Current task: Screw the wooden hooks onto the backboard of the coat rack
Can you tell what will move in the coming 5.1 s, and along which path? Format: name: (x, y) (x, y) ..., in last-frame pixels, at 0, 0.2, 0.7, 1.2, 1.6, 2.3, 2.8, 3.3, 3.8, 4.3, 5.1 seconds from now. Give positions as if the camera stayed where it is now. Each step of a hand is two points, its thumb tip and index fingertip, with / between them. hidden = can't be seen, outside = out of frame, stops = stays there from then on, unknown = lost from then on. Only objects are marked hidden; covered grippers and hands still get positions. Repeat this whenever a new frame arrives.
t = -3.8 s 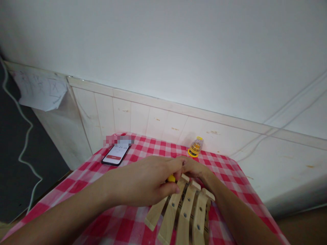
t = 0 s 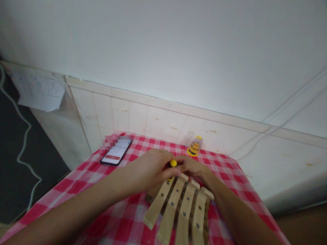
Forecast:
yellow and black screwdriver: (172, 166) (172, 167) (174, 169) (175, 169) (174, 168) (174, 168) (170, 172) (170, 173) (171, 179) stops
left hand: (181, 170)/(172, 173) (183, 175)/(169, 170) (180, 175)/(180, 174) (177, 173)/(183, 173) (178, 172)/(181, 175) (176, 173)/(182, 170) (174, 176)/(173, 174) (174, 179)/(172, 174) (174, 187)/(180, 182) (168, 184)/(185, 194) (183, 195)/(184, 186)

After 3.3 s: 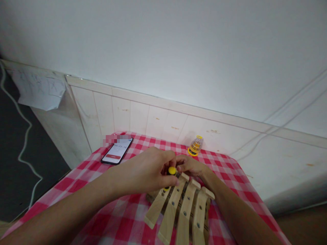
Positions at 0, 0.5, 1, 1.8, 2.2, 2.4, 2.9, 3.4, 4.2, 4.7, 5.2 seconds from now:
yellow and black screwdriver: (171, 173) (172, 178) (172, 179) (172, 179) (173, 181) (173, 181) (173, 182) (174, 182) (170, 176) stops
left hand: (175, 179)/(173, 173) (175, 186)/(181, 182) (169, 183)/(186, 193) (184, 195)/(185, 186) (185, 198)/(174, 182) (185, 199)/(176, 183) (181, 198)/(181, 187) (180, 194)/(184, 188) (183, 188)/(175, 180) (179, 184)/(182, 187) (177, 183)/(186, 189)

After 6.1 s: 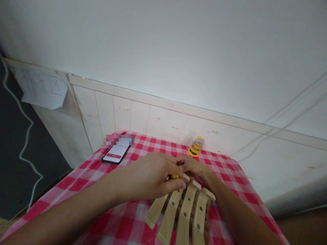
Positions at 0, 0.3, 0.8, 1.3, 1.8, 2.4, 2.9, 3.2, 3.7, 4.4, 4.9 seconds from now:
yellow and black screwdriver: (174, 177) (173, 177) (174, 169) (174, 162) (175, 164) (176, 166) (175, 167) (175, 167) (174, 168) (177, 168) (178, 168)
left hand: (183, 182)/(177, 190) (181, 181)/(178, 192) (181, 176)/(186, 177) (178, 164)/(182, 164) (182, 169)/(184, 166) (179, 170)/(190, 165) (177, 170)/(182, 169) (177, 171)/(182, 169) (174, 170)/(183, 170) (179, 171)/(185, 173) (179, 169)/(185, 175)

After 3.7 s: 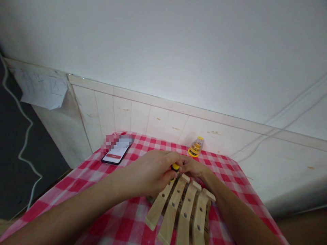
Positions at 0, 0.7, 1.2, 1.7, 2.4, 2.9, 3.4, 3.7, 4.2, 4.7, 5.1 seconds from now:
yellow and black screwdriver: (174, 168) (177, 168) (178, 168) (178, 169) (172, 172) (172, 177) stops
left hand: (174, 170)/(183, 170) (179, 172)/(185, 174) (179, 170)/(185, 176) (179, 174)/(187, 169) (174, 177)/(182, 176) (177, 189)/(177, 177) (173, 184)/(185, 186) (174, 185)/(188, 189) (182, 188)/(188, 190) (178, 189)/(185, 180) (175, 185)/(184, 183)

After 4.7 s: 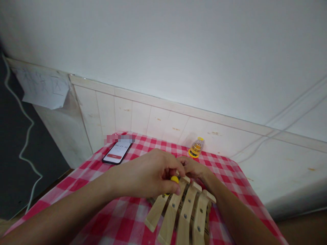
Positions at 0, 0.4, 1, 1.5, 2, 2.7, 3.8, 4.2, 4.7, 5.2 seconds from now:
yellow and black screwdriver: (173, 180) (173, 180) (174, 166) (174, 167) (175, 168) (177, 168) (177, 169) (173, 171) (173, 172) (173, 176)
left hand: (179, 190)/(186, 181) (176, 186)/(185, 184) (179, 169)/(186, 169) (179, 172)/(185, 167) (182, 173)/(182, 168) (179, 173)/(186, 168) (182, 175)/(186, 169) (179, 176)/(180, 173) (179, 178)/(178, 175) (181, 184)/(178, 177)

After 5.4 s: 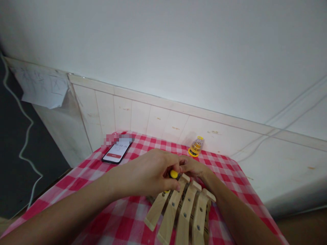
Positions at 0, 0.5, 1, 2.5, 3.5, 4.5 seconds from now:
yellow and black screwdriver: (172, 176) (174, 176) (173, 174) (174, 165) (177, 168) (176, 167)
left hand: (178, 184)/(176, 179) (179, 185)/(182, 181) (182, 181)/(183, 180) (180, 171)/(174, 163) (180, 174)/(183, 172) (179, 174)/(181, 165)

